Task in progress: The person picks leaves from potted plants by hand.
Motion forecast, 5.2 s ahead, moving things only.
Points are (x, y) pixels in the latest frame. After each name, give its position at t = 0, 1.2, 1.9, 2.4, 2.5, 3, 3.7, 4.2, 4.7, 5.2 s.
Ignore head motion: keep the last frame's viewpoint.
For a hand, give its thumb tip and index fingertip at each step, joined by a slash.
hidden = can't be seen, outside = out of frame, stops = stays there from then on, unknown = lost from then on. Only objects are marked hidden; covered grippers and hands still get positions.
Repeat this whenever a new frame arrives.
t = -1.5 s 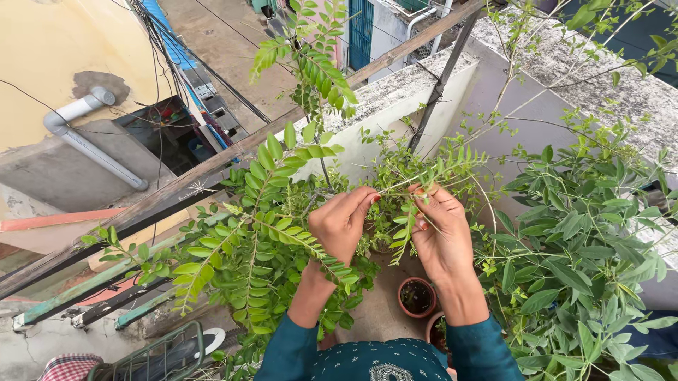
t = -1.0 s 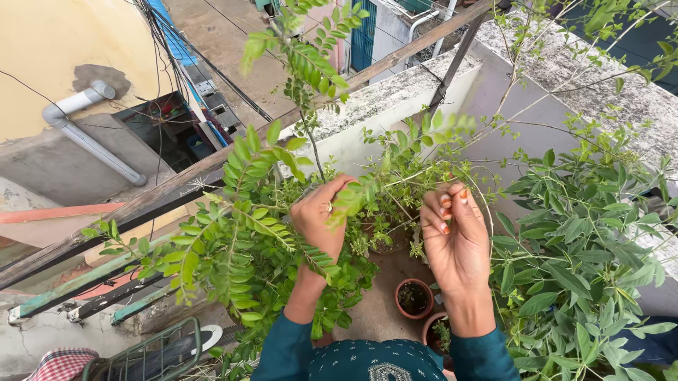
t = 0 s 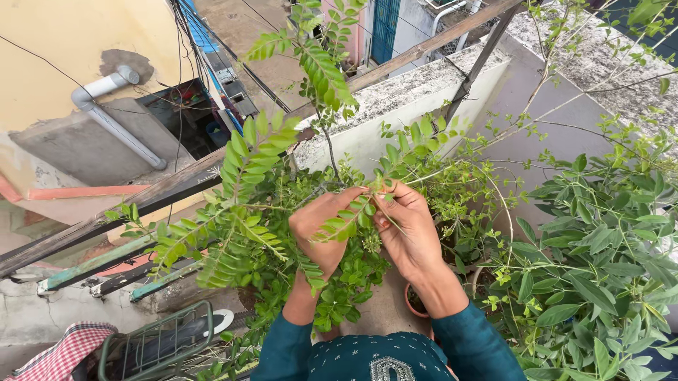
curry leaf plant: (318, 190) (225, 192) (237, 188) (238, 175) (256, 172) (333, 172) (342, 201) (299, 209) (295, 204) (282, 200)
left hand: (353, 208)/(358, 186) (232, 222)/(243, 216) (256, 231)/(264, 223) (227, 197)/(237, 190) (223, 184)/(230, 177) (323, 144)/(313, 137) (341, 218)/(345, 197) (319, 241)/(323, 211) (304, 237)/(299, 215) (280, 211)/(279, 205)
right hand: (380, 192)/(377, 190) (340, 213)/(329, 162) (294, 116)/(281, 89) (304, 126)/(285, 108) (322, 125)/(316, 107) (413, 191)/(414, 182) (378, 225)/(363, 209) (337, 203)/(336, 197) (325, 194)/(325, 195) (369, 153)/(369, 133)

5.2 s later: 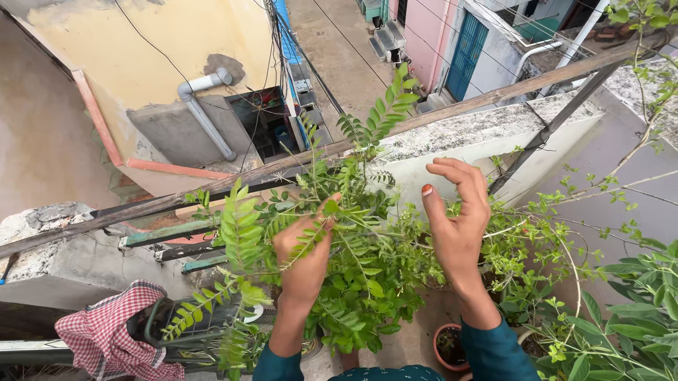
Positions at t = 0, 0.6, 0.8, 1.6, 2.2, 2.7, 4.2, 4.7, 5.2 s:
curry leaf plant: (334, 212) (342, 215) (344, 216) (338, 213) (331, 207) (345, 213) (419, 221) (425, 215) (422, 208)
left hand: (330, 222)/(330, 216) (346, 243)/(350, 227) (343, 242)/(347, 233) (322, 225)/(323, 203) (313, 230)/(313, 213) (340, 219)/(339, 208) (415, 221)/(408, 222) (413, 213)/(406, 216) (412, 210)/(405, 189)
right hand: (427, 185)/(431, 166) (377, 197)/(372, 198) (373, 202)/(373, 202) (378, 217)/(376, 202) (390, 207)/(392, 200) (372, 234)/(363, 222) (472, 233)/(481, 229) (469, 236)/(478, 236) (474, 229)/(481, 227)

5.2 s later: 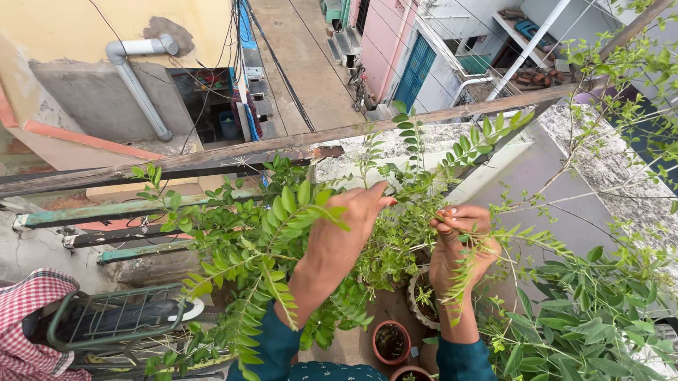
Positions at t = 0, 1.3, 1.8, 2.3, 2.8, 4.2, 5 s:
curry leaf plant: (397, 201) (377, 212) (383, 211) (369, 206) (298, 187) (283, 203) (285, 210)
left hand: (389, 202)/(384, 181) (357, 177)/(354, 175) (360, 207)/(361, 196) (367, 237)/(385, 207) (286, 220)/(300, 197) (285, 228)/(287, 219) (298, 233)/(306, 213)
right hand: (442, 223)/(448, 222) (425, 267)/(430, 264) (420, 267)/(423, 262) (389, 248)/(386, 233) (395, 305)/(367, 228) (325, 221)/(320, 212) (321, 231)/(324, 228)

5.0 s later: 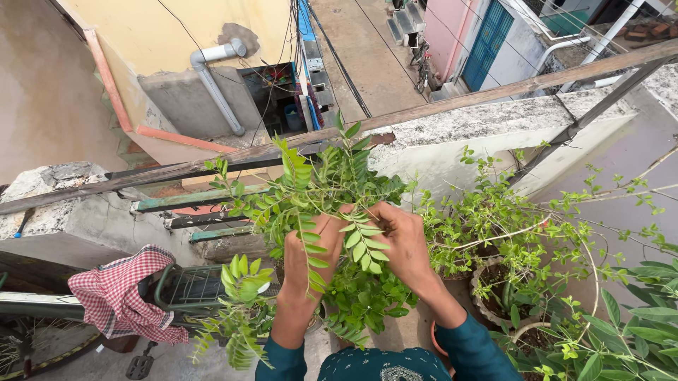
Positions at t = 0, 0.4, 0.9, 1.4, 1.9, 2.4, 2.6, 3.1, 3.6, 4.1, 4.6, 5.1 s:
curry leaf plant: (328, 201) (328, 201) (316, 200) (328, 205) (323, 202) (332, 204) (324, 202) (341, 213) (342, 211) (335, 212) (313, 191) (326, 205)
left hand: (340, 224)/(348, 204) (342, 237)/(345, 227) (326, 222)/(329, 207) (335, 230)/(341, 213) (332, 227)/(336, 217) (333, 227)/(337, 217) (327, 225)/(330, 212) (344, 244)/(361, 219) (351, 251)/(370, 227) (342, 249)/(350, 227) (322, 207)/(317, 204) (340, 226)/(343, 213)
right hand: (365, 222)/(368, 219) (378, 205)/(382, 205) (415, 204)/(420, 205) (371, 219)/(373, 215) (395, 219)/(399, 214) (386, 217)/(388, 216) (406, 208)/(409, 210) (369, 216)/(364, 203) (371, 227)/(374, 223) (408, 183)/(414, 187) (388, 206)/(393, 202) (358, 226)/(360, 219)

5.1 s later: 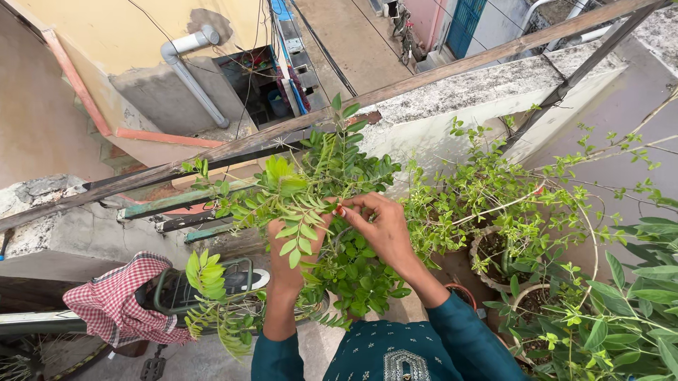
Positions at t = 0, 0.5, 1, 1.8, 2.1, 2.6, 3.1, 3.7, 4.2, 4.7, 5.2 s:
curry leaf plant: (307, 196) (303, 169) (489, 102) stops
left hand: (326, 215)/(327, 201) (300, 189)/(296, 176) (342, 202)/(343, 190) (358, 190)/(358, 183) (352, 188)/(353, 182) (359, 200)/(361, 193) (393, 195)/(394, 190) (448, 180)/(445, 173) (421, 196)/(417, 193) (389, 193)/(393, 200) (377, 210)/(383, 231)
right hand: (345, 213)/(347, 205) (435, 180)/(428, 182) (463, 250)/(468, 235) (440, 249)/(459, 222) (443, 228)/(457, 209) (568, 193)/(659, 186) (602, 190)/outside outside (659, 136)/outside (506, 155)/(508, 139) (424, 193)/(423, 184)

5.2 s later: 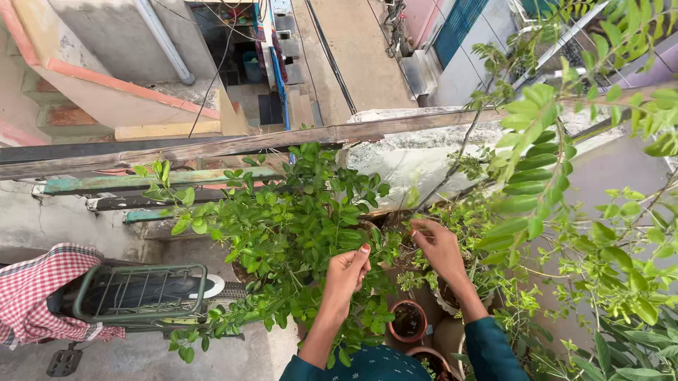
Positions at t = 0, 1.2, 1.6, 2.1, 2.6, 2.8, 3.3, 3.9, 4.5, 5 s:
left hand: (364, 248)/(367, 272) (364, 227)/(368, 243) (370, 224)/(370, 223) (383, 249)/(381, 251) (388, 260)/(385, 270) (385, 262)/(388, 276) (384, 276)/(386, 284) (379, 263)/(383, 275) (385, 248)/(389, 261) (376, 243)/(383, 256)
right hand: (415, 232)/(414, 221) (394, 213)/(419, 200) (386, 237)/(383, 228) (390, 261)/(390, 257) (399, 263)/(397, 260) (397, 264)/(395, 263) (409, 264)/(406, 265) (395, 271)/(397, 266) (410, 237)/(420, 220) (405, 220)/(405, 200)

